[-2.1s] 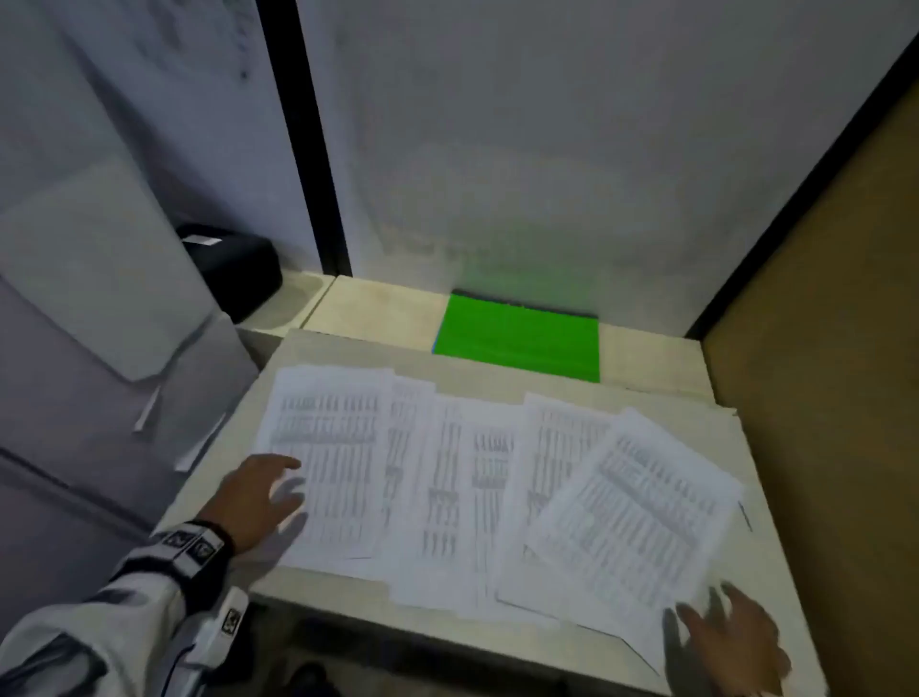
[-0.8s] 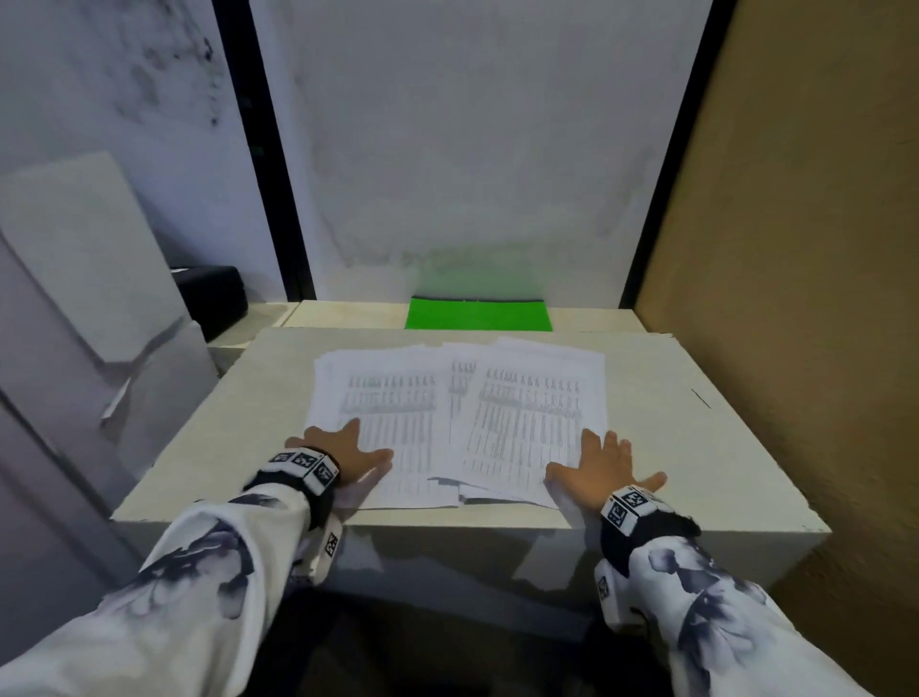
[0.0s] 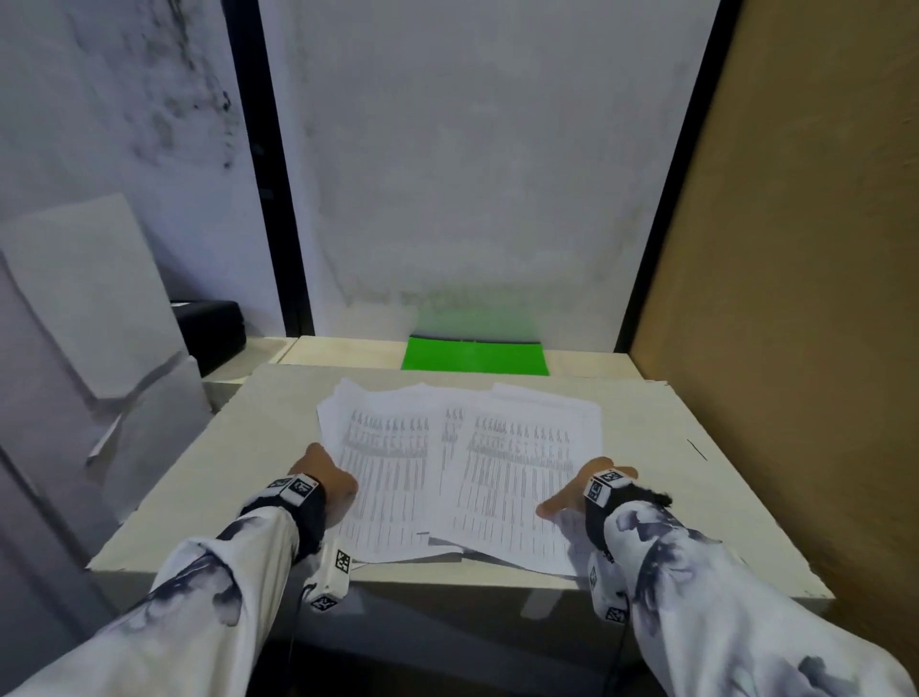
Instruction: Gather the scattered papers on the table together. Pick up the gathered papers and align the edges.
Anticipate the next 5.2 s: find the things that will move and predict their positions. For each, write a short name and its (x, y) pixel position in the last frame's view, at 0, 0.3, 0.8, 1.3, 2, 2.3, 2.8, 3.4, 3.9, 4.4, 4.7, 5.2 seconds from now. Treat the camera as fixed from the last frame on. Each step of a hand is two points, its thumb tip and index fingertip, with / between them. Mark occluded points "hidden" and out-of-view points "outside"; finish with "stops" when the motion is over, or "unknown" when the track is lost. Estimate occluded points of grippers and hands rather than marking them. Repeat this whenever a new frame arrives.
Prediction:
stack of printed white papers: (459, 474) (460, 474) (462, 472) (467, 462) (481, 459) (450, 485) (454, 473) (456, 476) (462, 467) (465, 465) (460, 477) (482, 355)
left hand: (347, 493)/(326, 482) (334, 495)/(324, 471) (391, 462)/(357, 465) (366, 467)/(378, 452) (378, 500)/(355, 472) (382, 470)/(376, 467) (422, 429)/(405, 437) (397, 476)/(357, 435) (437, 470)/(407, 444) (409, 468)/(405, 439) (420, 476)/(378, 443) (417, 404)/(412, 364)
right hand: (540, 512)/(582, 483) (553, 508)/(575, 489) (536, 502)/(567, 488) (555, 490)/(575, 481) (579, 482)/(570, 463) (508, 482)/(517, 480) (493, 476)/(494, 472) (512, 480)/(507, 473) (500, 466)/(505, 453) (506, 469)/(494, 454) (512, 489)/(501, 455) (528, 419)/(530, 379)

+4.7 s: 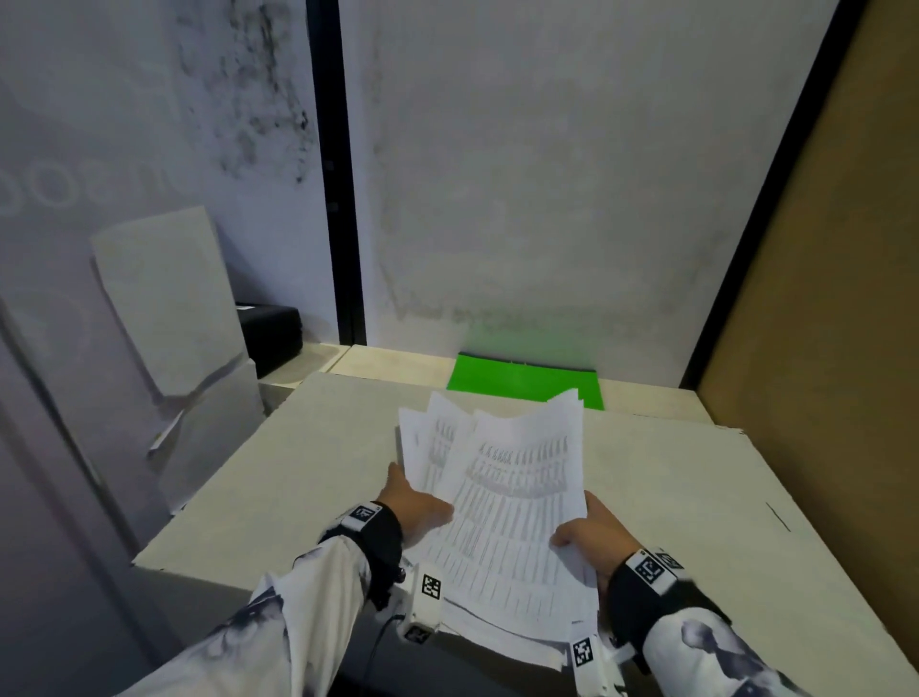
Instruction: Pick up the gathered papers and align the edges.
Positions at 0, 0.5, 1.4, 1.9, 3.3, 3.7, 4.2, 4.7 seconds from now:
stack of printed white papers: (500, 517) (533, 392) (518, 381) (504, 427) (515, 423) (511, 432) (511, 425) (497, 437)
left hand: (456, 512)/(416, 467) (459, 441)/(457, 394) (451, 352)/(446, 328) (451, 381)/(427, 359) (444, 419)/(452, 400) (444, 458)/(456, 455) (442, 495)/(457, 471) (430, 494)/(443, 469)
right hand: (555, 540)/(546, 497) (580, 467)/(585, 422) (589, 409)/(594, 396) (571, 437)/(572, 414) (577, 451)/(570, 424) (577, 496)/(563, 463) (572, 544)/(552, 528) (562, 551)/(549, 540)

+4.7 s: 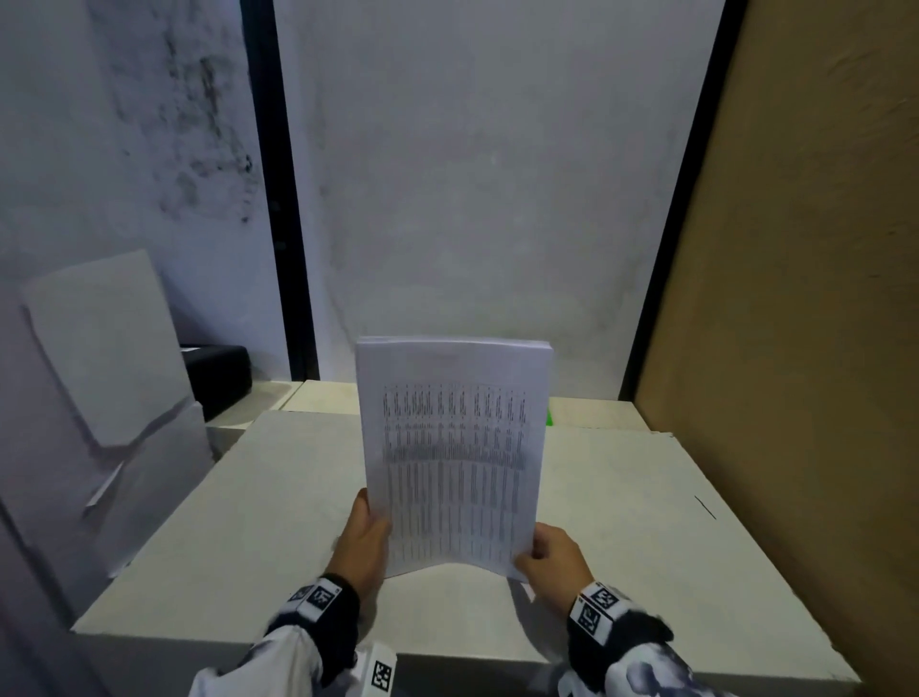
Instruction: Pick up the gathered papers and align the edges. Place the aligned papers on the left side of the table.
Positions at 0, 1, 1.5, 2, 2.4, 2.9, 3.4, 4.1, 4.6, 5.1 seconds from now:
stack of printed white papers: (452, 457) (449, 489) (460, 469) (462, 455) (465, 452) (462, 460) (469, 441) (425, 419) (330, 508) (289, 507)
left hand: (392, 518)/(402, 492) (415, 393)/(416, 344) (423, 423)/(415, 408) (437, 436)/(408, 411) (440, 418)/(411, 390) (427, 472)/(420, 456) (404, 533)/(411, 535) (352, 513)/(365, 497) (226, 574)/(250, 549) (191, 572)/(210, 555)
right hand: (519, 559)/(506, 550) (521, 421)/(515, 380) (524, 368)/(542, 329) (506, 435)/(519, 407) (520, 418)/(519, 399) (525, 466)/(517, 442) (522, 545)/(506, 512) (493, 532)/(470, 488) (384, 598)/(358, 563) (338, 587)/(338, 569)

